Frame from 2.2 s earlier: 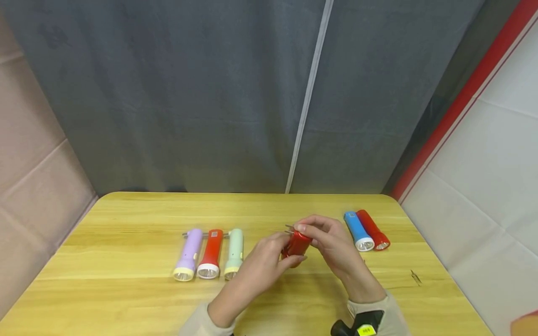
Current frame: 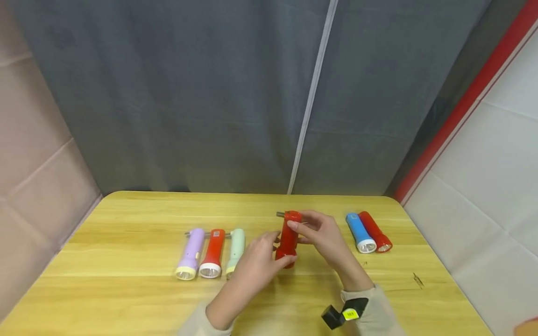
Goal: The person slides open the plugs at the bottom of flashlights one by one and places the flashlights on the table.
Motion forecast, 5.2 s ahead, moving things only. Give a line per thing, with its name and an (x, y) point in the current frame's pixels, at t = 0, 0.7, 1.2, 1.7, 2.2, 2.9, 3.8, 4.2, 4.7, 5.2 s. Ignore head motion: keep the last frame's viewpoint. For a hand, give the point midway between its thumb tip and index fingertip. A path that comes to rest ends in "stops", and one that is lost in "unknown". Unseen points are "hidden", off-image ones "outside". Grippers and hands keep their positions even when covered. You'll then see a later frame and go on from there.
red flashlight: (288, 239) (283, 239) (273, 244) (267, 247) (268, 250) (266, 253) (263, 253) stops
left hand: (290, 249) (286, 259) (278, 266) (272, 270) (273, 273) (271, 275) (265, 273) (267, 273) (280, 269) (324, 277)
right hand: (290, 220) (284, 218) (270, 227) (266, 228) (264, 234) (262, 239) (262, 252) (261, 252) (278, 248) (322, 238)

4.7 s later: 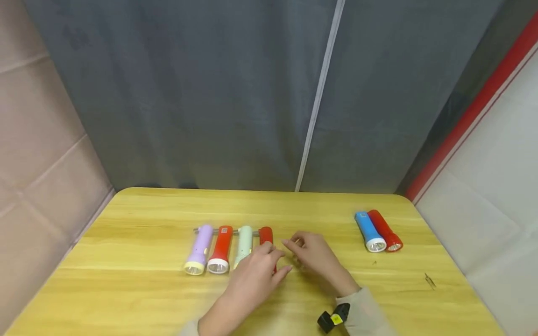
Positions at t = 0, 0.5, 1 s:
left hand: (287, 266) (332, 275) (355, 250)
right hand: (285, 246) (330, 236) (358, 219)

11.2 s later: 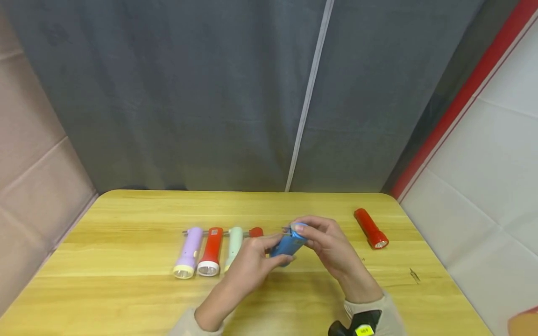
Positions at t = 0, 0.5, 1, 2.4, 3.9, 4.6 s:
blue flashlight: (288, 244) (286, 243) (290, 240) (286, 248) (280, 251) (279, 253)
left hand: (293, 249) (291, 247) (294, 247) (290, 270) (281, 273) (284, 271)
right hand: (292, 230) (288, 228) (290, 226) (285, 227) (280, 238) (279, 239)

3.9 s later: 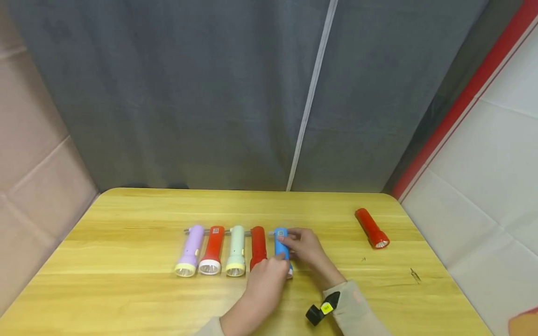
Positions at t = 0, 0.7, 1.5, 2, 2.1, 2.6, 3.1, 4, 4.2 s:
left hand: (283, 272) (285, 270) (282, 270) (278, 271) (278, 272) (283, 271) (303, 260) (356, 264) (362, 258)
right hand: (281, 237) (280, 238) (280, 240) (277, 242) (277, 243) (279, 242) (305, 238) (368, 215) (369, 212)

